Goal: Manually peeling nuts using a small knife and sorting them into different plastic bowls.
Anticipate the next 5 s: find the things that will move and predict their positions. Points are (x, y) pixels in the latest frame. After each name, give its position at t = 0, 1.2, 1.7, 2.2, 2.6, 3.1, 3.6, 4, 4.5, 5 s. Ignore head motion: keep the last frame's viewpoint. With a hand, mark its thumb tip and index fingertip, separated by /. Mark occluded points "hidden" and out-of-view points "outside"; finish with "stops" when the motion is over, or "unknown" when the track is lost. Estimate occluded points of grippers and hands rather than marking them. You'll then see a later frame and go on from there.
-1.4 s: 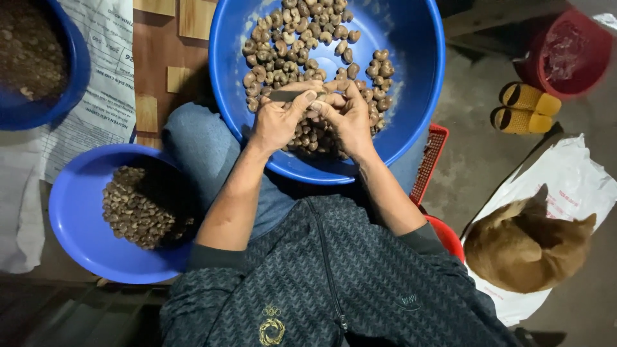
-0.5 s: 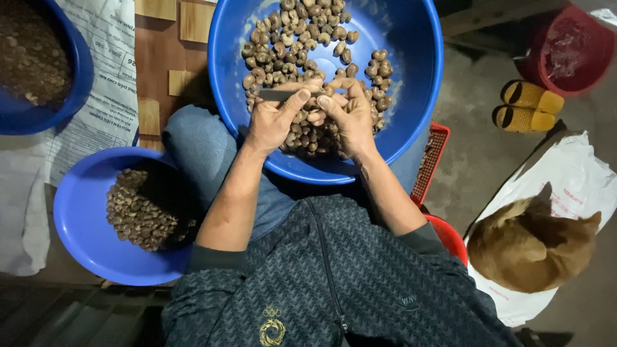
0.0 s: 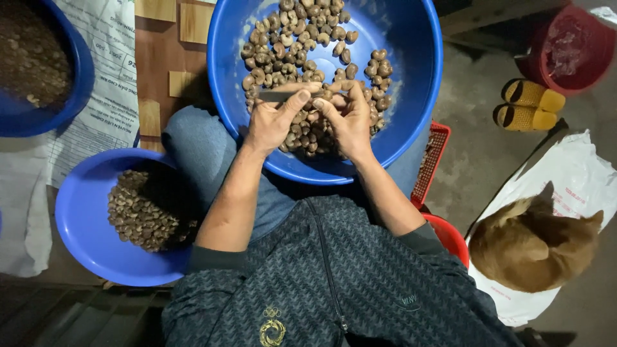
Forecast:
small flat knife: (280, 96) (272, 87) (270, 88) (264, 87) (266, 84) (272, 88) (272, 89) (276, 93) (274, 89) (279, 92)
brown cashew nut: (322, 95) (455, 146) hidden hidden hidden hidden hidden hidden hidden hidden
left hand: (306, 91)/(314, 86) (294, 80)/(299, 76) (291, 83)/(294, 75) (284, 81)/(286, 70) (284, 82)/(287, 72) (295, 86)/(299, 75) (295, 86)/(299, 74) (298, 90)/(303, 80) (299, 88)/(304, 74) (302, 87)/(307, 81)
right hand: (319, 99)/(331, 87) (448, 135)/(457, 135) (382, 88)/(385, 76) (310, 89)/(308, 74) (320, 90)/(314, 75) (307, 91)/(313, 82) (308, 96)/(311, 85) (307, 99)/(313, 77) (314, 93)/(314, 72) (308, 96)/(313, 78)

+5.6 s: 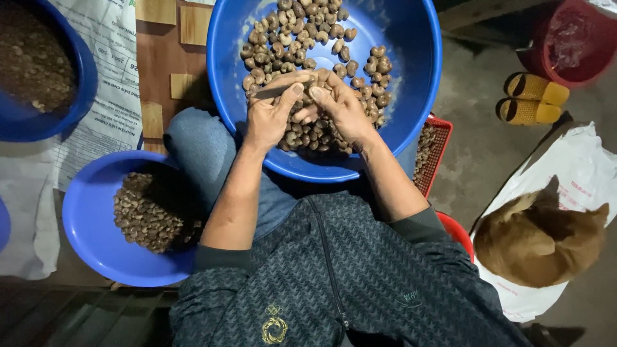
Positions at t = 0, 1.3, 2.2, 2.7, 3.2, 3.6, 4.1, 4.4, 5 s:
small flat knife: (275, 92) (272, 92) (276, 92) (276, 89) (278, 94) (275, 92) (266, 83) (267, 84) (260, 82)
brown cashew nut: (309, 87) (313, 82) (311, 87) (315, 82) (315, 90) (319, 88) (451, 117) (437, 137) hidden
left hand: (301, 84)/(308, 77) (299, 89)/(303, 74) (299, 87)/(307, 81) (303, 86)/(307, 74) (305, 93)/(309, 82) (297, 85)/(305, 80) (289, 76)/(294, 69) (288, 78)/(293, 72) (281, 78)/(283, 68)
right hand: (314, 88)/(308, 80) (319, 90)/(318, 68) (311, 95)/(314, 74) (311, 91)/(321, 74) (307, 97)/(319, 83) (311, 98)/(323, 88) (442, 120)/(447, 112) (431, 138)/(440, 134) (358, 85)/(353, 63)

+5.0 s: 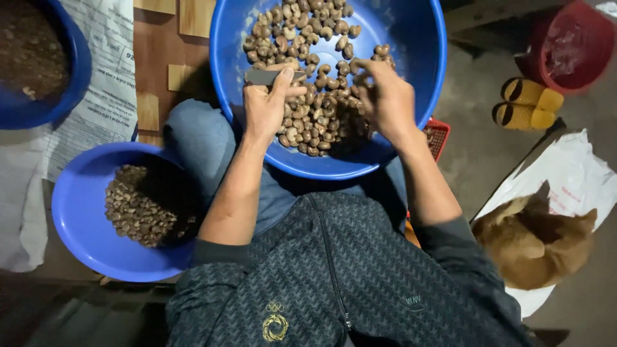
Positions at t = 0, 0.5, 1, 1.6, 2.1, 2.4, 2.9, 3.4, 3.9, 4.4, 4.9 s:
small flat knife: (268, 77) (267, 78) (283, 84) stops
left hand: (289, 74)/(291, 64) (289, 77)/(292, 68) (305, 80)/(314, 74) (308, 83)/(316, 79) (309, 83)/(315, 79) (310, 85)/(316, 82) (308, 81)/(315, 75) (309, 82)/(316, 77) stops
right hand: (366, 84)/(362, 62) (329, 75)/(323, 64) (320, 91)/(317, 85) (318, 92)/(321, 71) (320, 92)/(320, 72) (321, 92)/(318, 73) (325, 86)/(319, 73) (324, 88)/(319, 74) (323, 89)/(319, 78) (316, 94)/(319, 82) (323, 88)/(317, 87)

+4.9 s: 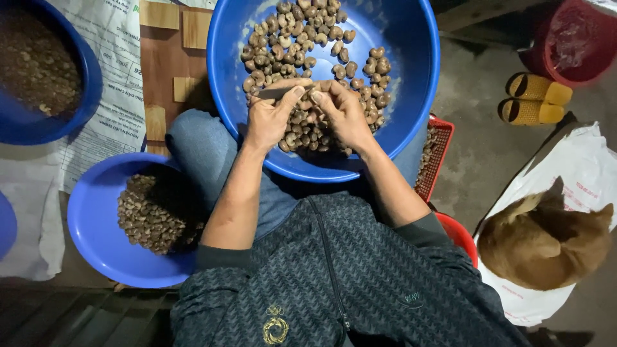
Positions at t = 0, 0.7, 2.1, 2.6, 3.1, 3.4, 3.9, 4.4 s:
small flat knife: (277, 93) (278, 94) (279, 95) (275, 92) (263, 83) (263, 86) (267, 87) (273, 89)
brown cashew nut: (312, 91) (311, 92) (315, 90) (318, 90) (448, 113) (449, 143) hidden hidden
left hand: (303, 90)/(308, 86) (302, 89)/(306, 84) (303, 90)/(309, 84) (299, 87)/(306, 82) (284, 78)/(288, 70) (286, 81)/(292, 85) (288, 82)/(290, 75) (289, 84)/(295, 76)
right hand: (316, 92)/(311, 92) (320, 92)/(313, 88) (319, 96)/(321, 87) (323, 95)/(327, 87) (444, 118)/(453, 115) (442, 137)/(450, 132) (352, 315)/(351, 315) outside/(354, 339)

